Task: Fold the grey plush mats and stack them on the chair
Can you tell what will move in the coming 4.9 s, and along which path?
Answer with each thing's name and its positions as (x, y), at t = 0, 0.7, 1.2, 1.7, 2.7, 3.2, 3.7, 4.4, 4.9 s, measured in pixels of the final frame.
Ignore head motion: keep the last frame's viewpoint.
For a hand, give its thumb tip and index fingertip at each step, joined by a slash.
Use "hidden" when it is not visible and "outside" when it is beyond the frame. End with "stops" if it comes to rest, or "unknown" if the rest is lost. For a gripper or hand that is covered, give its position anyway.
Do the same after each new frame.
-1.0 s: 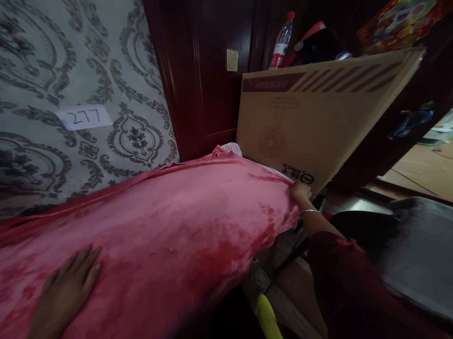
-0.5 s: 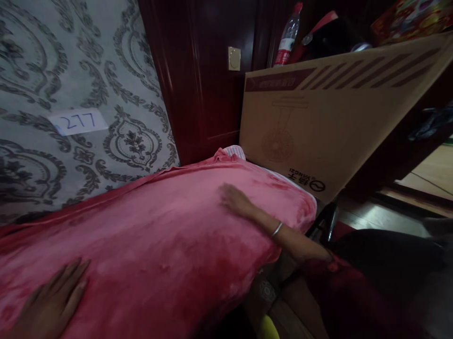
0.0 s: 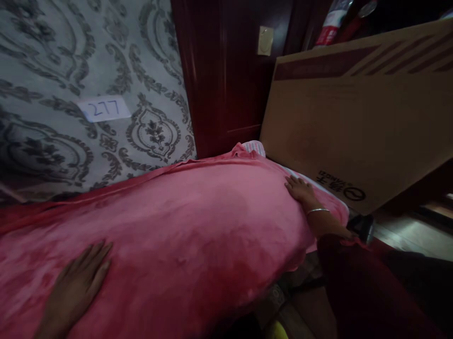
left hand: (103, 265)/(110, 246) (109, 265)/(114, 246) (98, 274)/(104, 255) outside (106, 337)/(104, 298) (114, 315)/(112, 287) unknown
right hand: (288, 183)/(287, 178) (176, 291)/(174, 263) (279, 237)/(279, 219) outside (171, 252)/(169, 234) (175, 255)/(174, 238) stops

